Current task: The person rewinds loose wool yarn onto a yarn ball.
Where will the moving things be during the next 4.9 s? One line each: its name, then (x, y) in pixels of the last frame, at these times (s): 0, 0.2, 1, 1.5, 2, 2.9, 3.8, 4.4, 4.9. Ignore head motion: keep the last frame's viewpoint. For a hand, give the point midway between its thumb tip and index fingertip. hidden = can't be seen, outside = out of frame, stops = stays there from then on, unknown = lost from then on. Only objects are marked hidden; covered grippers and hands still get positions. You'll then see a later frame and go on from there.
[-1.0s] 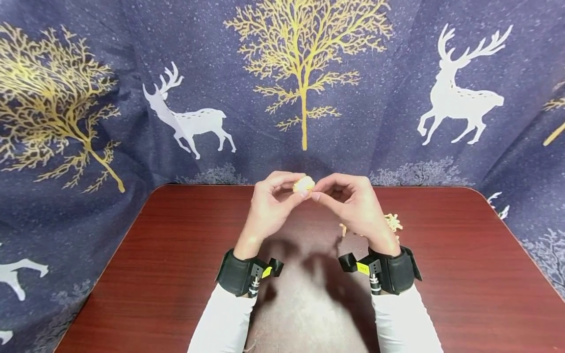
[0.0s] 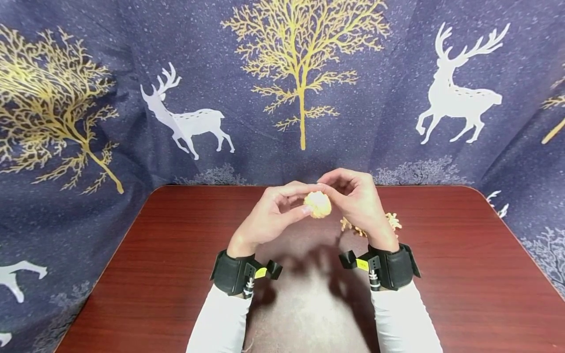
pale yellow yarn ball: (318, 205) (315, 197) (302, 186) (318, 209) (317, 200) (303, 183) (319, 202) (303, 182) (303, 186)
tangle of loose yellow yarn: (367, 228) (368, 228) (362, 231) (359, 230) (359, 229) (357, 231) (356, 230) (356, 232) (359, 233)
left hand: (316, 200) (312, 194) (304, 185) (320, 200) (315, 200) (306, 184) (318, 197) (302, 183) (305, 186)
right hand: (318, 186) (316, 192) (312, 196) (321, 187) (319, 188) (313, 195) (321, 183) (310, 200) (312, 196)

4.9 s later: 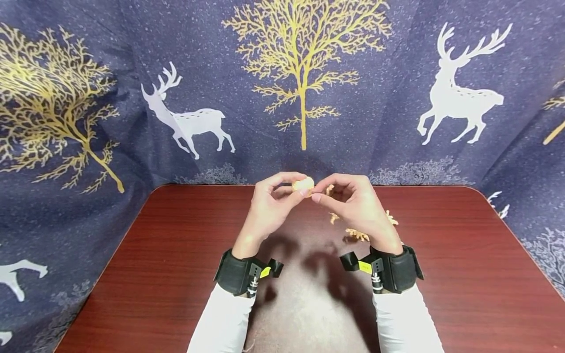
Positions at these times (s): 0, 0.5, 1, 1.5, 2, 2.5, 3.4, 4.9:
pale yellow yarn ball: (304, 185) (320, 209) (304, 181) (298, 178) (314, 216) (289, 180) (302, 221) (298, 198)
tangle of loose yellow yarn: (360, 232) (359, 229) (372, 227) (382, 224) (356, 229) (358, 230) (355, 227) (347, 235)
left hand: (306, 185) (318, 206) (298, 178) (295, 178) (312, 213) (282, 179) (306, 221) (299, 200)
right hand: (313, 195) (326, 182) (312, 191) (302, 200) (322, 185) (311, 191) (327, 182) (317, 192)

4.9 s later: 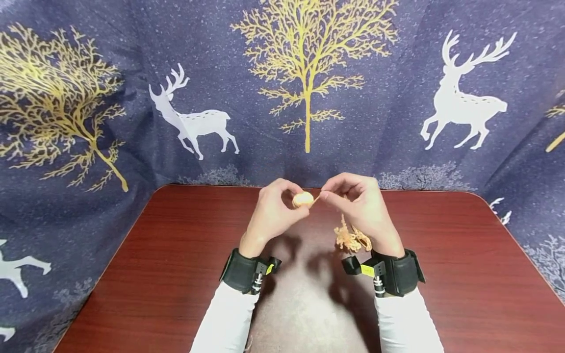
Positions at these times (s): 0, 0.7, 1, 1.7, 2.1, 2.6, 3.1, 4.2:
pale yellow yarn ball: (303, 200) (314, 207) (296, 181) (306, 205) (319, 216) (296, 182) (302, 191) (306, 192)
left hand: (303, 202) (311, 206) (289, 180) (307, 206) (317, 214) (289, 180) (301, 191) (299, 190)
right hand: (322, 194) (326, 185) (313, 201) (318, 193) (325, 184) (308, 200) (310, 200) (316, 193)

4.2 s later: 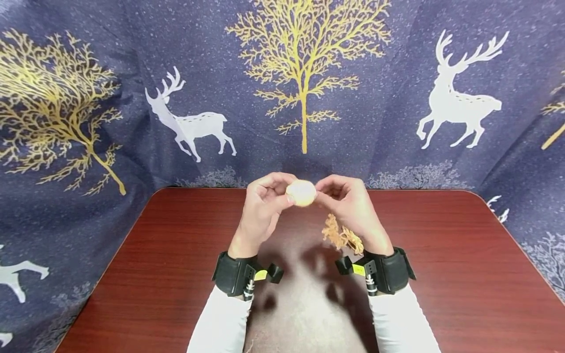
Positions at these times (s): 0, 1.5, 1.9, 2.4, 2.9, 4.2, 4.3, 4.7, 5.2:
pale yellow yarn ball: (301, 193) (303, 188) (295, 184) (312, 216) (303, 193) (296, 181) (297, 183) (313, 212) (314, 209)
left hand: (294, 191) (296, 189) (293, 186) (311, 216) (295, 193) (294, 176) (295, 178) (313, 209) (310, 205)
right hand: (312, 194) (309, 197) (304, 204) (326, 180) (313, 191) (302, 201) (302, 202) (317, 192) (318, 189)

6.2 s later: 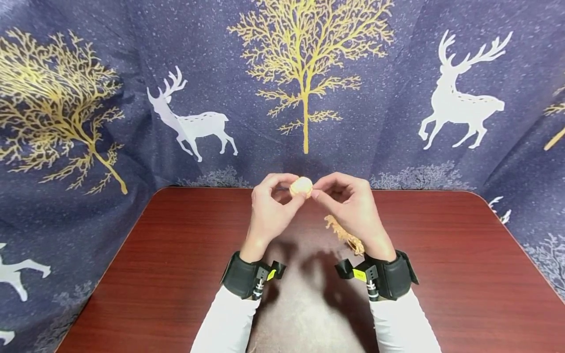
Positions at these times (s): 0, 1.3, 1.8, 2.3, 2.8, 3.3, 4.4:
pale yellow yarn ball: (301, 187) (298, 183) (312, 212) (294, 180) (291, 176) (310, 208) (292, 176)
left hand: (301, 187) (296, 184) (309, 210) (285, 180) (288, 176) (308, 207) (287, 176)
right hand: (312, 192) (305, 197) (320, 191) (308, 196) (302, 204) (327, 187) (304, 202)

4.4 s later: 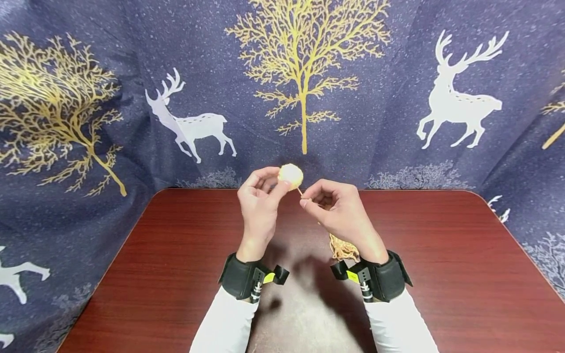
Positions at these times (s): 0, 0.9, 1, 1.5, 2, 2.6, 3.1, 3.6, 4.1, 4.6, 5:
pale yellow yarn ball: (290, 176) (308, 220) (306, 215) (290, 185) (284, 176) (304, 207) (298, 193) (287, 176) (309, 215) (304, 201) (291, 177)
left hand: (285, 177) (307, 217) (306, 213) (280, 179) (278, 172) (307, 206) (294, 194) (286, 177) (311, 216) (300, 203) (289, 180)
right hand: (302, 202) (318, 193) (315, 195) (302, 199) (302, 199) (316, 191) (312, 191) (303, 205) (325, 184) (316, 189) (304, 202)

